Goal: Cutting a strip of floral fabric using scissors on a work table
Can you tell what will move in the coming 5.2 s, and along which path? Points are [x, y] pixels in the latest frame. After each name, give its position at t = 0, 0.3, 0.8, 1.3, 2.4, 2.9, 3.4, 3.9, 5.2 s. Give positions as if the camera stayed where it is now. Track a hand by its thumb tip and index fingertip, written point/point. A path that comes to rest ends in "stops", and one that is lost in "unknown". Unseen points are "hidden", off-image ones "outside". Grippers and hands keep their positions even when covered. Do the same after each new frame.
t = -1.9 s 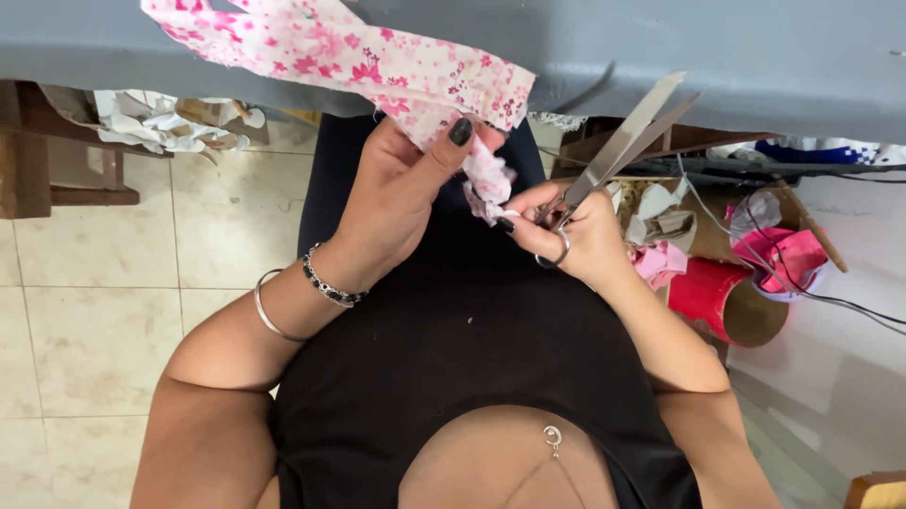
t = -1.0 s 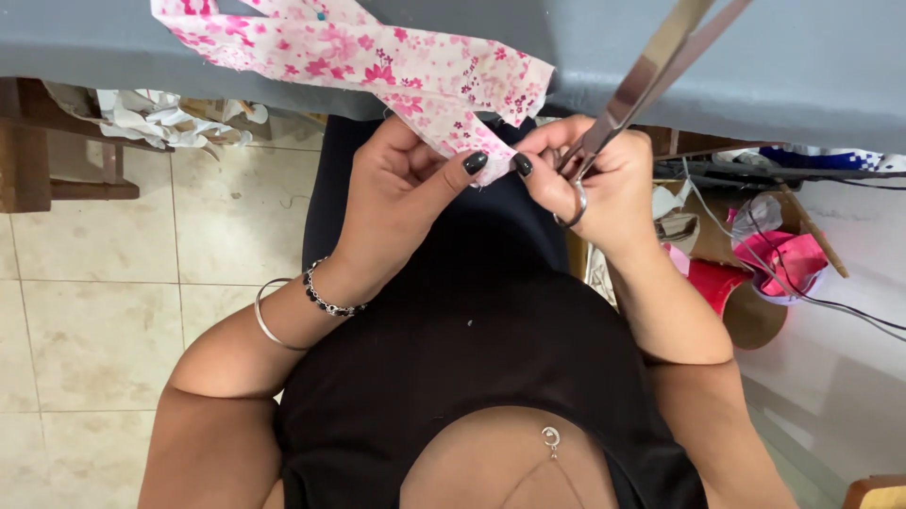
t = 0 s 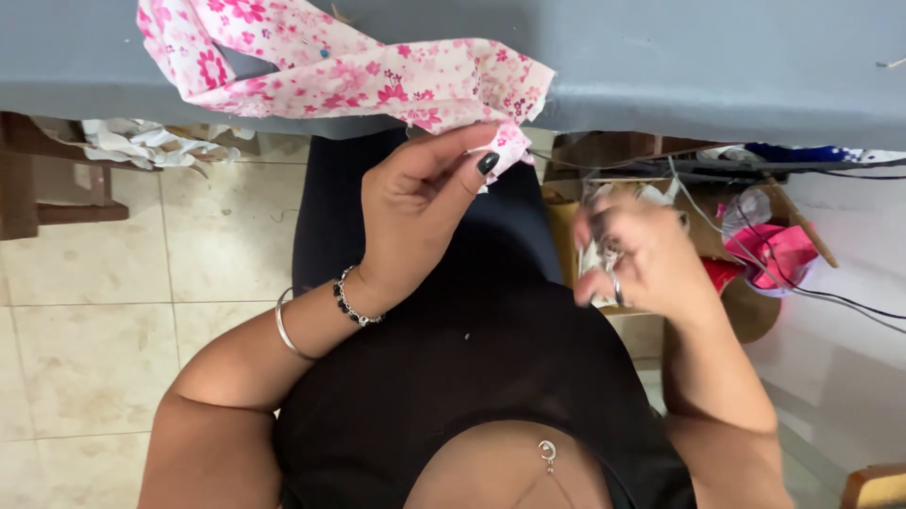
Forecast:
pink floral fabric strip: [347, 78] [362, 73] [377, 78] [373, 76] [377, 74] [382, 78] [383, 80] [392, 76] [403, 84]
metal scissors: [597, 243] [569, 235] [568, 236] [563, 232] [600, 250] [597, 246] [573, 231] [553, 213] [555, 218]
left hand: [485, 161]/[489, 130] [508, 156]/[512, 120] [515, 162]/[518, 126] [518, 162]/[519, 127] [517, 160]/[518, 125] [517, 167]/[521, 130] [525, 168]/[526, 137] [518, 170]/[529, 136] [512, 188]/[536, 129]
right hand: [579, 291]/[589, 247] [570, 300]/[577, 287] [565, 299]/[576, 284] [552, 285]/[562, 278] [621, 313]/[624, 310] [607, 303]/[623, 303] [562, 292]/[573, 291] [529, 272]/[546, 266] [545, 273]/[547, 282]

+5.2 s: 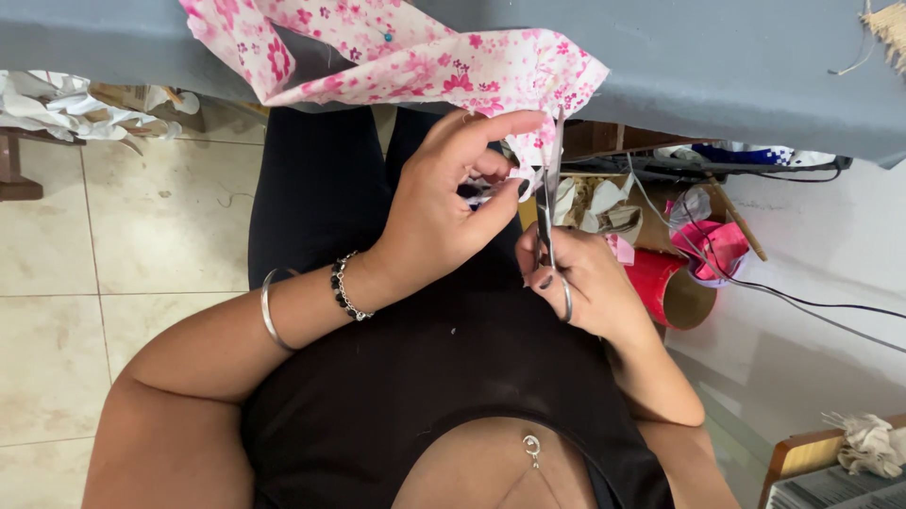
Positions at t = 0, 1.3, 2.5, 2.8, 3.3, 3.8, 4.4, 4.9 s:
pink floral fabric strip: [401, 68] [430, 76] [423, 76] [423, 75] [416, 74] [390, 82] [359, 88] [352, 92]
metal scissors: [546, 215] [553, 201] [557, 211] [556, 211] [551, 225] [537, 233] [525, 236] [520, 229]
left hand: [509, 183]/[539, 124] [547, 173]/[563, 134] [539, 176]/[556, 133] [538, 173]/[551, 119] [513, 177]/[536, 126] [472, 196]/[495, 150] [449, 193]/[453, 157] [442, 193]/[442, 152]
right hand: [539, 271]/[533, 278] [528, 258]/[525, 254] [536, 270]/[531, 276] [535, 272]/[532, 281] [530, 274]/[535, 285] [536, 295]/[542, 301] [524, 298]/[538, 296] [519, 295]/[539, 290]

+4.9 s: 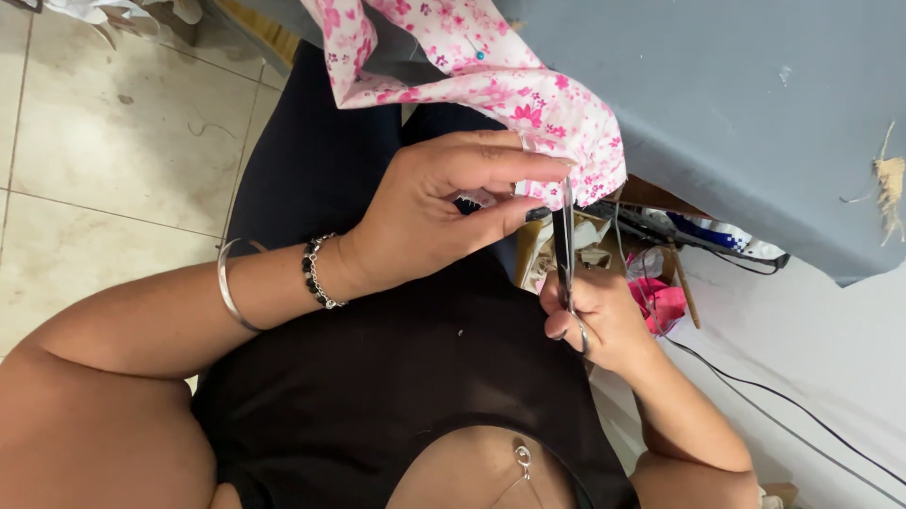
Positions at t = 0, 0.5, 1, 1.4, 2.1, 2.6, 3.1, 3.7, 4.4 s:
pink floral fabric strip: [484, 82] [488, 85] [474, 95] [464, 108] [463, 107] [472, 112] [482, 108] [548, 151] outside
metal scissors: [565, 257] [568, 264] [567, 270] [561, 270] [559, 270] [554, 272] [560, 272] [782, 275] hidden
left hand: [533, 208]/[560, 171] [528, 210]/[563, 169] [487, 214]/[545, 186] [497, 224]/[547, 204] [485, 222]/[541, 188] [486, 224]/[546, 192] [512, 229]/[554, 179] [547, 248]/[574, 212] [668, 94]/[698, 28]
right hand: [557, 322]/[560, 318] [571, 327]/[572, 330] [564, 323]/[577, 335] [577, 334]/[580, 330] [571, 330]/[583, 335] [557, 325]/[576, 330] [560, 327]/[570, 330] [625, 275]/[661, 227] [818, 110]/[801, 55]

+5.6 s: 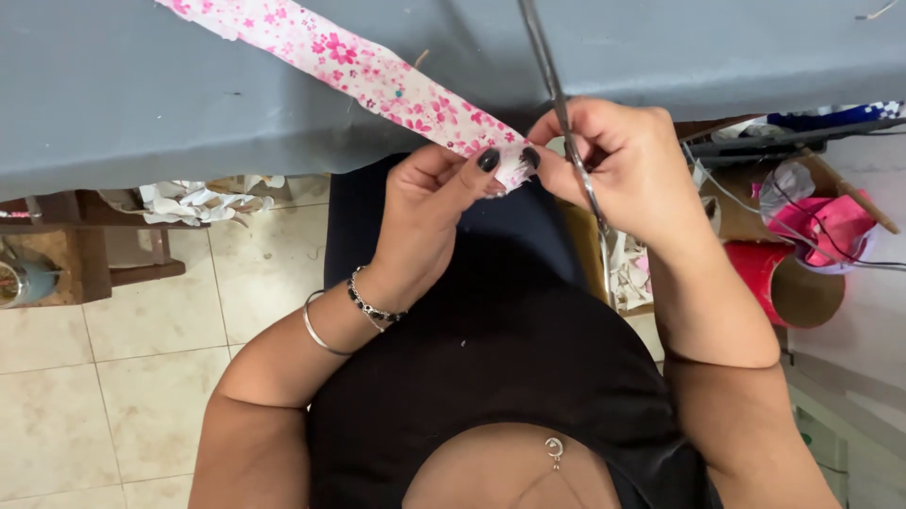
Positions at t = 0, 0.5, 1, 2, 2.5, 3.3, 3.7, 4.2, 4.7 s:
pink floral fabric strip: [371, 76] [378, 76] [375, 74] [381, 75] [386, 75] [395, 85] [395, 90] [370, 104] [358, 113]
metal scissors: [563, 120] [586, 221] [576, 227] [544, 204] [534, 191] [537, 195] [534, 198] [522, 203] [509, 207]
left hand: [483, 162]/[489, 160] [509, 142]/[497, 132] [511, 145]/[499, 131] [511, 145]/[506, 158] [506, 146]/[503, 158] [499, 158]/[498, 168] [489, 163]/[487, 169] [442, 166]/[442, 178] [414, 175]/[414, 183]
right hand: [541, 156]/[538, 150] [593, 286]/[594, 285] [577, 284]/[583, 285] [526, 261]/[538, 255] [511, 251]/[520, 251] [516, 251]/[526, 263] [518, 258]/[529, 259] [504, 268]/[523, 262] [494, 266]/[523, 269]

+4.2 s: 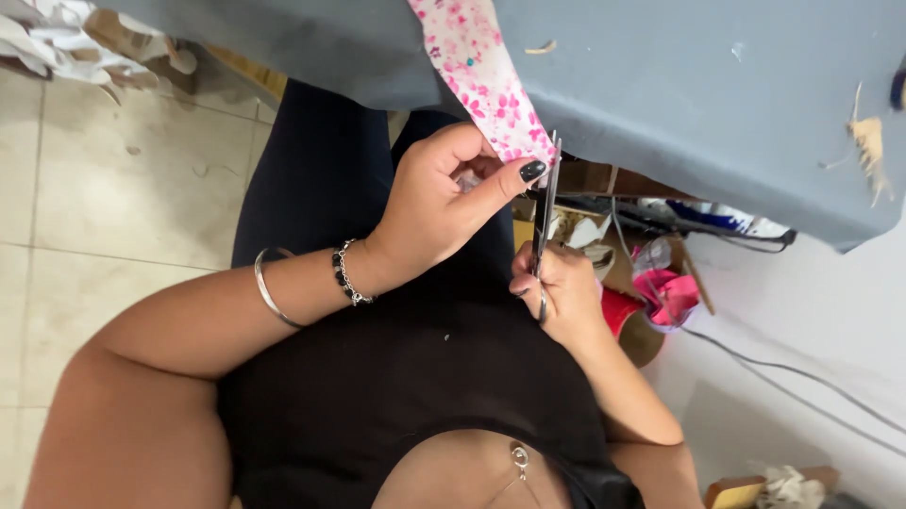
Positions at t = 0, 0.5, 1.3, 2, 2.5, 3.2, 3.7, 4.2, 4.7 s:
pink floral fabric strip: [474, 68] [458, 72] [423, 73] [392, 85] [377, 78] [382, 65] [372, 65] [395, 62] [392, 64]
metal scissors: [544, 223] [531, 223] [504, 216] [494, 220] [484, 221] [483, 222] [493, 219] [499, 217] [503, 213]
left hand: [529, 171]/[512, 179] [495, 167]/[486, 174] [454, 180]/[446, 182] [426, 193]/[375, 208] [374, 173]/[382, 188] [364, 175]/[369, 135] [363, 185]/[371, 143] [371, 193]/[390, 146] [368, 191]/[391, 145]
right hand: [512, 283]/[517, 278] [505, 278]/[515, 285] [495, 277]/[508, 267] [495, 279]/[516, 268] [484, 282]/[510, 276] [485, 282]/[511, 277] [502, 277]/[522, 277] [509, 270]/[531, 271] [505, 267]/[534, 274]

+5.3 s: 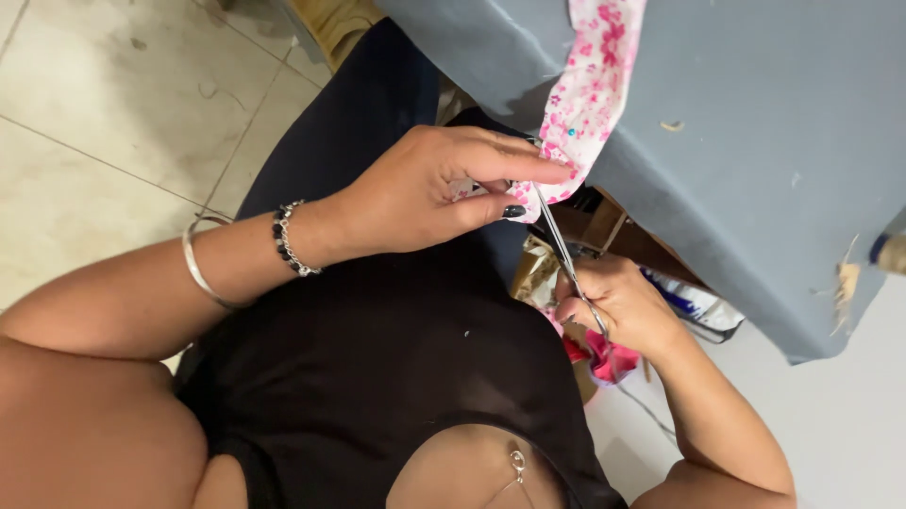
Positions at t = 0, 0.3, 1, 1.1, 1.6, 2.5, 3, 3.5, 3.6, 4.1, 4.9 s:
pink floral fabric strip: [587, 96] [617, 117] [642, 192] [648, 196] [649, 177] [652, 137] [614, 127] [609, 130] [609, 131] [600, 135] [579, 125]
metal scissors: [565, 260] [574, 267] [590, 271] [595, 271] [589, 271] [598, 291] [590, 290] [599, 289] [601, 293] [590, 284] [583, 252]
left hand: [515, 202]/[567, 172] [554, 202]/[562, 162] [639, 206]/[623, 198] [648, 205]/[636, 198] [643, 213]/[624, 204] [639, 220]/[627, 221] [589, 202]/[575, 205] [582, 231]/[572, 204] [582, 229]/[574, 203] [567, 238]/[556, 197] [522, 239]/[522, 180]
right hand: [554, 304]/[563, 316] [561, 310]/[564, 320] [578, 322]/[570, 323] [580, 322]/[575, 326] [567, 325]/[567, 326] [592, 346]/[572, 341] [578, 351]/[585, 345] [588, 354]/[588, 349] [588, 357]/[588, 351] [593, 334]/[617, 322] [597, 304]/[632, 287]

